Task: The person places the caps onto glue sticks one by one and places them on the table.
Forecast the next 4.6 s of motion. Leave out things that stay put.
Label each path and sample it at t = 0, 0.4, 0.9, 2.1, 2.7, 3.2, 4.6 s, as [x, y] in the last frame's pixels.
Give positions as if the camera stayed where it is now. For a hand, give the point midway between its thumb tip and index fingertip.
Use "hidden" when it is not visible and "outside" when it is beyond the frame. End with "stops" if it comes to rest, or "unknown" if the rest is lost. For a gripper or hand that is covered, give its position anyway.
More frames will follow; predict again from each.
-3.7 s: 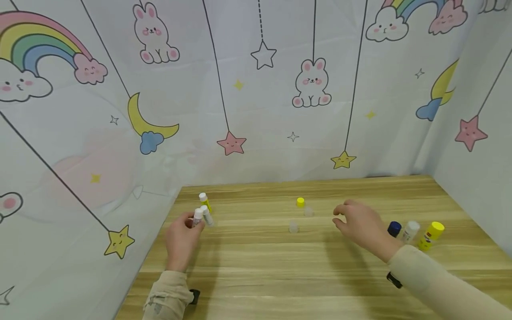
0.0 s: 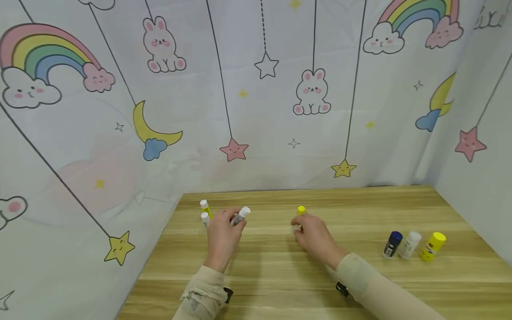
white glue stick: [241, 216] [244, 216] [247, 218] [256, 222] [261, 224] [263, 225] [268, 227]
clear plastic cap: [297, 228] [296, 224] [293, 221] [288, 220] [284, 219] [282, 220] [281, 222]
left hand: [241, 215] [244, 215] [246, 217] [255, 221] [260, 223] [261, 224] [266, 226]
right hand: [288, 227] [289, 223] [286, 220] [281, 218] [278, 217] [277, 217] [274, 220]

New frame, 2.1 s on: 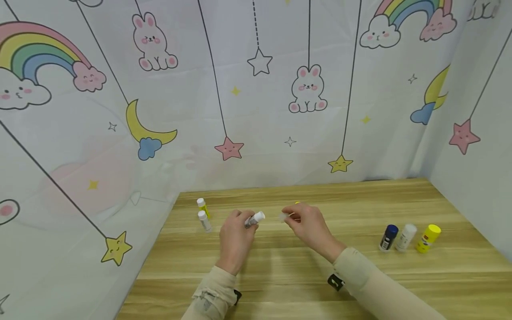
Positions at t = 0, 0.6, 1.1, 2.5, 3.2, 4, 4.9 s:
white glue stick: [254, 220] [258, 221] [260, 223] [265, 224] [266, 225] [267, 225] [270, 223]
clear plastic cap: [285, 217] [281, 216] [279, 216] [278, 219] stops
left hand: [252, 219] [257, 221] [259, 222] [263, 223] [263, 224] stops

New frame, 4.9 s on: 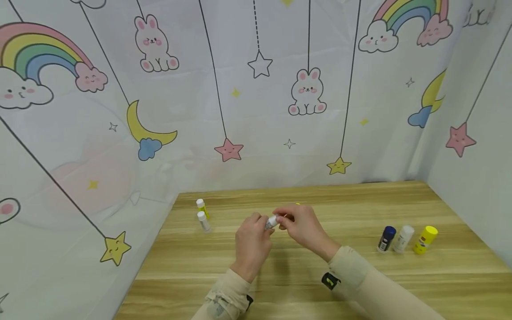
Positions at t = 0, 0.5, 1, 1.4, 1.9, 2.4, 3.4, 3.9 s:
white glue stick: [270, 224] [272, 228] [283, 238] [297, 239] [311, 242] [327, 242] [354, 242] [364, 242]
clear plastic cap: [274, 220] [277, 223] [289, 230] [303, 231] [315, 234] [331, 233] [358, 232] [368, 232]
left hand: [267, 226] [270, 228] [274, 225] [266, 220] [252, 215] [235, 210] [205, 209] [202, 209]
right hand: [270, 215] [272, 219] [282, 224] [294, 226] [307, 227] [321, 227] [346, 227] [355, 228]

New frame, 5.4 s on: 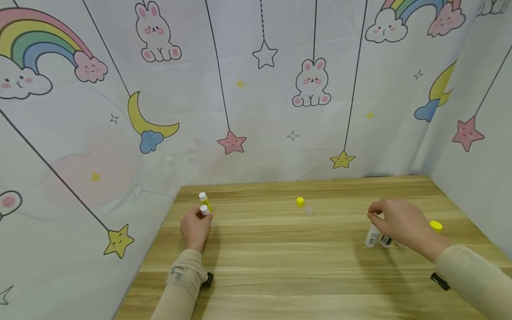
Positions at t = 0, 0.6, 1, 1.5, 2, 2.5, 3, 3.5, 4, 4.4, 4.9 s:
white glue stick: [205, 213] [206, 213] [211, 210] [219, 207] [226, 204] [232, 202] [239, 202] [246, 205] [251, 205] stops
left hand: [206, 212] [207, 211] [211, 209] [219, 205] [226, 202] [232, 201] [238, 201] [246, 203] [250, 205] stops
right hand: [361, 215] [341, 207] [329, 205] [315, 206] [306, 205] [301, 205] [301, 207] [300, 209] [301, 209] [299, 211] [298, 213]

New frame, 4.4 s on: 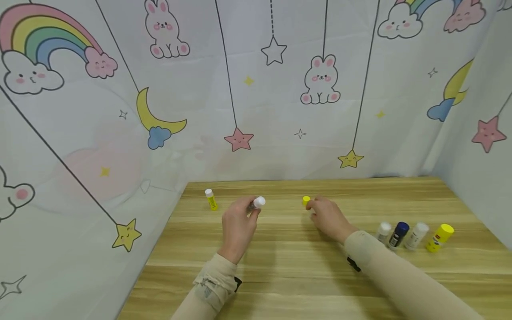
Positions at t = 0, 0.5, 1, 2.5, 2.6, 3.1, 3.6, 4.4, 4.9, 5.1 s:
white glue stick: [256, 204] [256, 203] [257, 203] [265, 209] [266, 209] [270, 212] [272, 214] [275, 214] stops
clear plastic cap: [312, 212] [312, 213] [310, 213] [290, 213] [289, 212] [288, 210] [287, 208] [287, 209] [285, 211] [284, 212]
left hand: [255, 203] [256, 202] [256, 202] [263, 208] [264, 208] [268, 212] [270, 213] [272, 213] stops
right hand: [304, 212] [304, 214] [301, 214] [283, 212] [283, 211] stops

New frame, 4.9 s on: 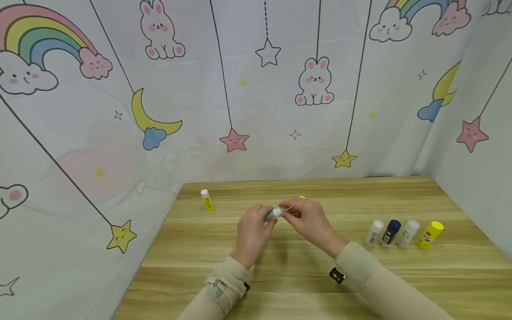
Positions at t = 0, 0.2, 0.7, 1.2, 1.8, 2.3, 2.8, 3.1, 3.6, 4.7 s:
white glue stick: [272, 214] [272, 215] [272, 215] [273, 216] [274, 214] [286, 222] [300, 229] [307, 232] [321, 233] [347, 236]
clear plastic cap: [281, 211] [280, 211] [277, 213] [277, 213] [281, 211] [294, 217] [307, 223] [315, 224] [328, 225] [351, 226]
left hand: [271, 214] [271, 215] [272, 215] [272, 217] [272, 215] [262, 208] [246, 198] [237, 195] [223, 194] [207, 188]
right hand: [275, 210] [275, 210] [274, 210] [273, 210] [276, 209] [290, 214] [301, 219] [309, 223] [320, 223] [341, 224]

